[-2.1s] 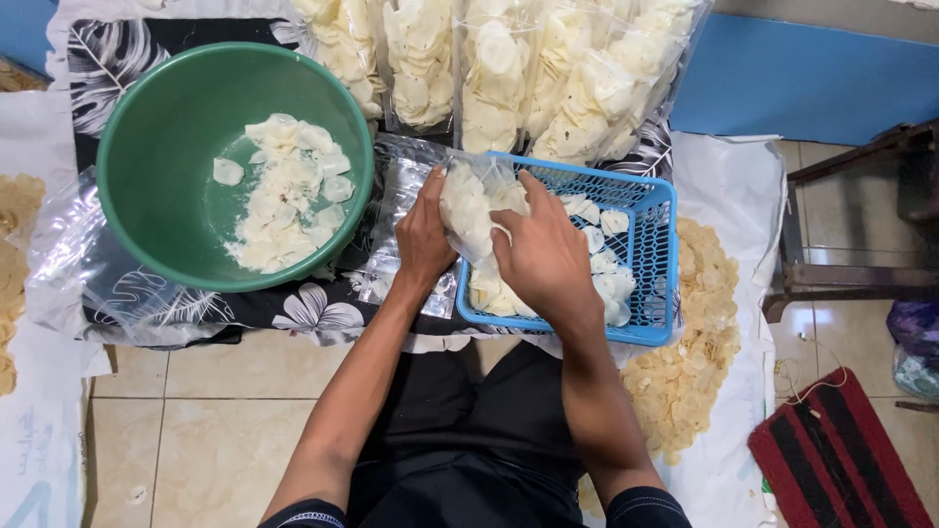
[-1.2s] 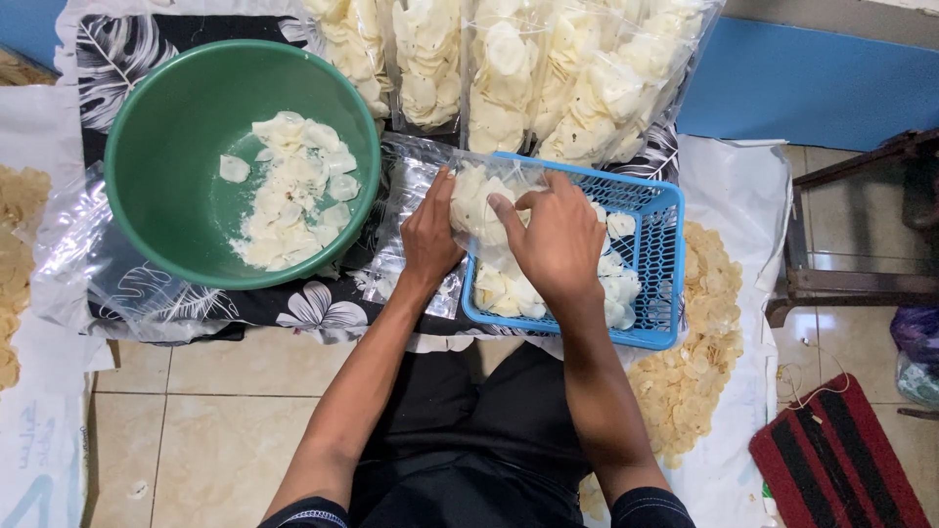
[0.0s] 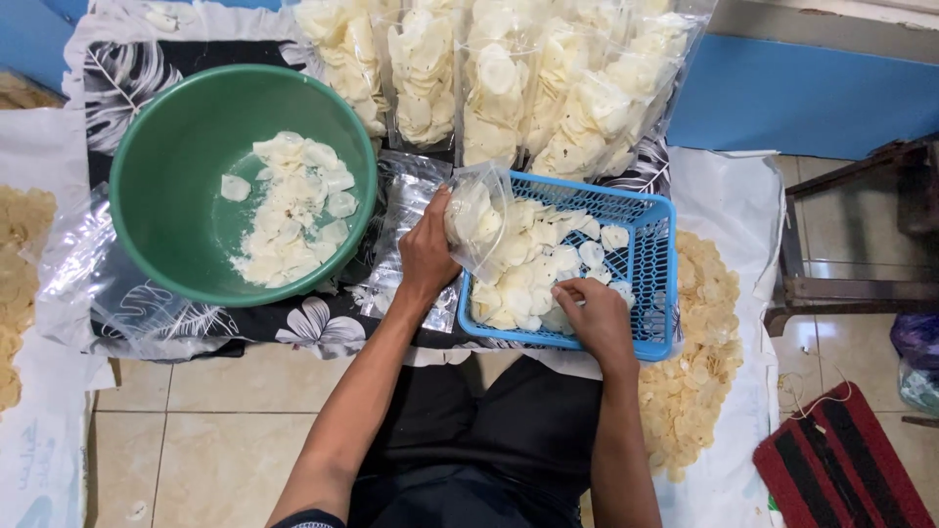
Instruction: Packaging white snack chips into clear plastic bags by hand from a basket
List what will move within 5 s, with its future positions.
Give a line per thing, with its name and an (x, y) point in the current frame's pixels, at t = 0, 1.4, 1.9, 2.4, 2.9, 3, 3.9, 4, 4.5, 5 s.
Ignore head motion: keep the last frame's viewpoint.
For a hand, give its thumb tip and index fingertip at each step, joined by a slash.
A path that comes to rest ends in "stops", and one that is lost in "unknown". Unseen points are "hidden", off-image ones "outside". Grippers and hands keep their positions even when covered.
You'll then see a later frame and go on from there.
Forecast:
clear plastic bag of white chips: (477, 217) (478, 223) (478, 220) (480, 219) (458, 183) (463, 179) (474, 220) stops
white snack chip: hidden (609, 296) (520, 250) hidden hidden hidden hidden hidden hidden hidden
right hand: (560, 293)/(560, 289) (592, 276)/(594, 279) (506, 231)/(529, 246) (516, 236)/(534, 174) (535, 238)/(525, 220) (548, 243)/(541, 225) (558, 268)/(554, 258) (557, 273)/(550, 267) (542, 313)/(545, 281) (532, 301)/(530, 287)

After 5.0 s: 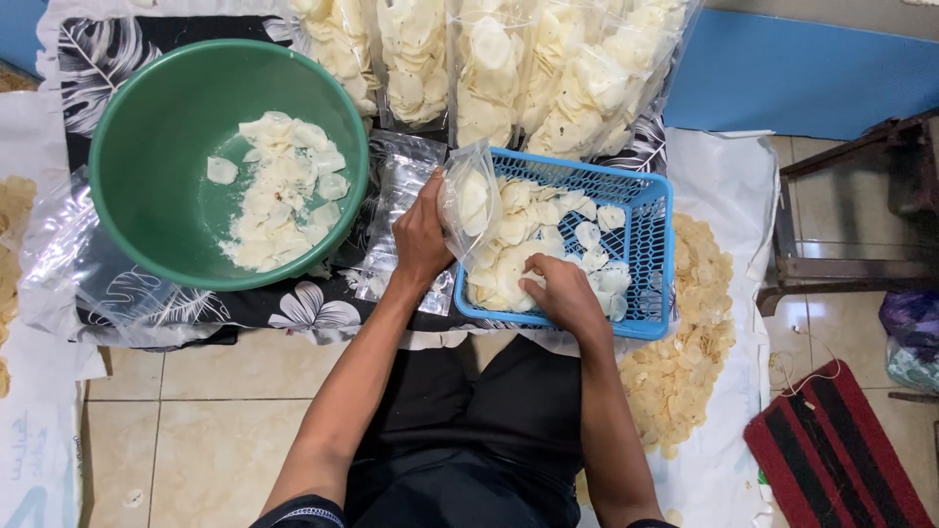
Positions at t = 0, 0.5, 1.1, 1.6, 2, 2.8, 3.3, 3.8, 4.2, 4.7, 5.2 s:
clear plastic bag of white chips: (469, 202) (469, 199) (470, 200) (470, 201) (470, 197) (466, 197) (470, 199) (453, 200) (448, 164) (460, 214) (466, 208)
white snack chip: hidden (566, 267) (543, 229) (507, 203) hidden hidden hidden hidden hidden hidden hidden
white snack chip: hidden hidden hidden hidden hidden hidden hidden hidden (570, 253) (572, 245) (551, 239)
left hand: (469, 213)/(442, 177) (470, 214)/(442, 176) (467, 215)/(440, 178) (466, 213)/(441, 177) (471, 216)/(440, 177) (454, 209)/(441, 176) (463, 210)/(439, 173) (467, 210)/(428, 166) (446, 207)/(418, 158) (451, 223)/(435, 187) (448, 212)/(434, 180)
right hand: (526, 286)/(524, 272) (550, 251)/(550, 260) (515, 202)/(515, 216) (492, 182)/(501, 146) (499, 168)/(479, 150) (495, 216)/(473, 202) (575, 233)/(567, 215) (514, 277)/(529, 235) (558, 265)/(572, 237) (570, 250)/(580, 228) (552, 246)/(562, 220)

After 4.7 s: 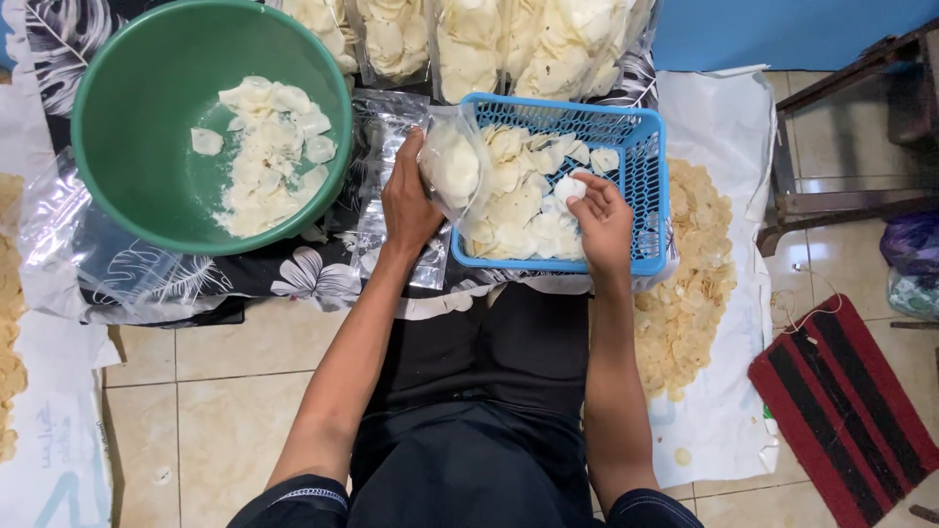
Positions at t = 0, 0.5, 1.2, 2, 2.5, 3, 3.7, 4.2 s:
clear plastic bag of white chips: (453, 164) (459, 158) (455, 149) (457, 147) (456, 141) (460, 147) (469, 149) (468, 141)
white snack chip: (569, 191) (547, 173) (500, 130) hidden hidden hidden hidden hidden
left hand: (444, 175)/(425, 136) (441, 164)/(424, 130) (442, 171)/(422, 132) (442, 175)/(424, 131) (449, 177)/(413, 131) (437, 166)/(410, 130) (421, 166)/(420, 127) (428, 162)/(416, 123)
right hand: (568, 196)/(577, 173) (549, 179)/(558, 152) (467, 108)/(471, 107) (493, 143)/(474, 137) (468, 168)/(466, 155) (475, 196)/(473, 154) (487, 203)/(484, 117) (505, 175)/(506, 147)

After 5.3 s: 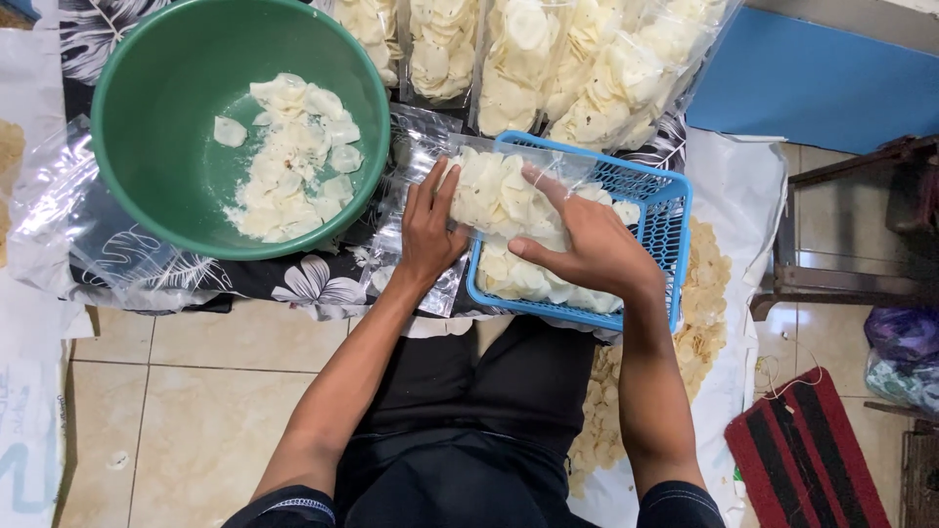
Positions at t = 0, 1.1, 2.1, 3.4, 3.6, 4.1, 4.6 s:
clear plastic bag of white chips: (506, 192) (484, 180) (488, 180) (477, 166) (477, 166) (479, 169) (484, 167)
right hand: (517, 248)/(529, 170) (558, 230)/(555, 225) (607, 218)/(599, 201) (574, 230)/(564, 220) (581, 225)/(562, 216) (586, 213)/(589, 205) (595, 223)/(592, 211)

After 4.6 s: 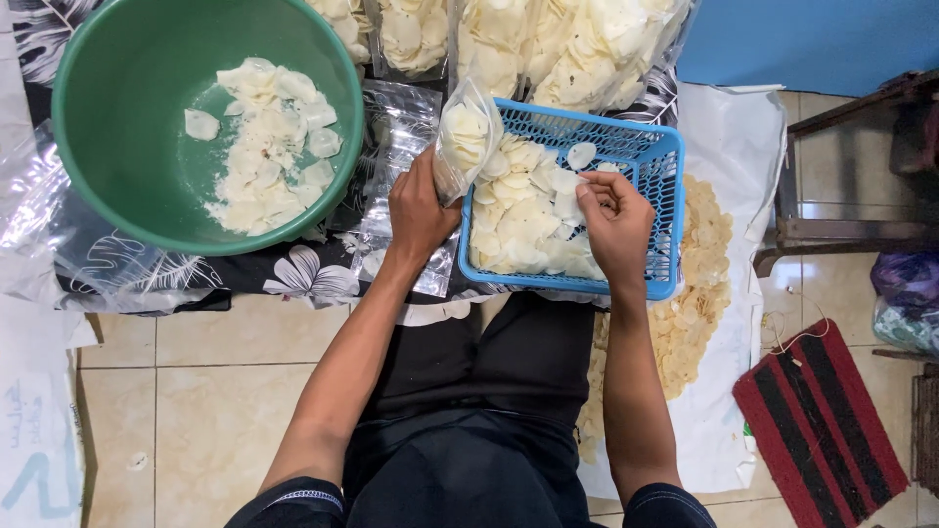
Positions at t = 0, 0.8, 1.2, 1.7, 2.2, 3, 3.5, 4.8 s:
white snack chip: (578, 194) (507, 117) hidden hidden hidden hidden hidden hidden
white snack chip: hidden hidden hidden hidden hidden (554, 229) (525, 129) hidden
right hand: (585, 187)/(582, 175) (531, 112)/(526, 99) (518, 117)/(511, 114) (522, 234)/(532, 200) (552, 220)/(555, 210) (556, 240)/(541, 212) (539, 128)/(514, 90) (512, 129)/(512, 107)

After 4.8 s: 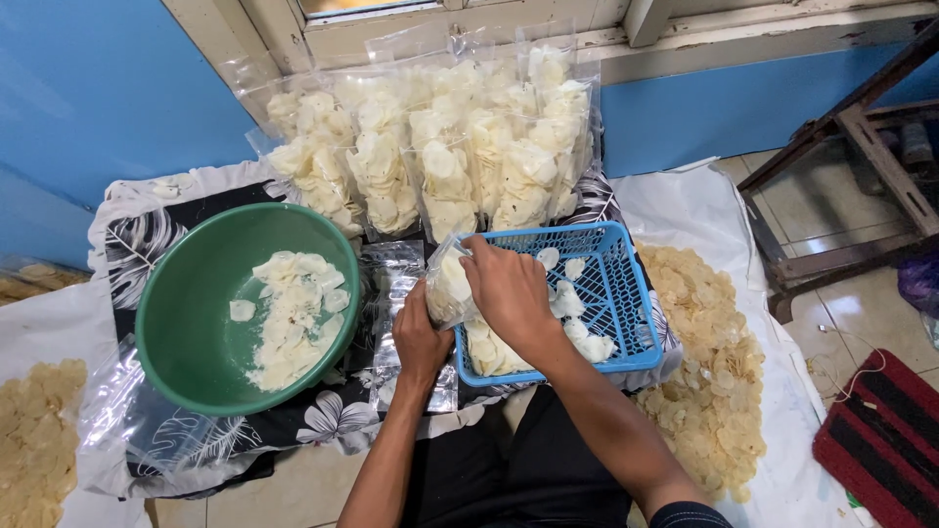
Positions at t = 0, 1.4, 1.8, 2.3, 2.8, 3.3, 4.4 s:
clear plastic bag of white chips: (450, 283) (450, 285) (452, 284) (454, 285) (474, 288) (448, 282) (455, 286)
right hand: (467, 261)/(465, 246) (476, 283)/(470, 270) (476, 277)/(478, 287) (471, 292)/(471, 296) (530, 305)/(524, 295) (510, 335)/(506, 328) (479, 267)/(487, 269)

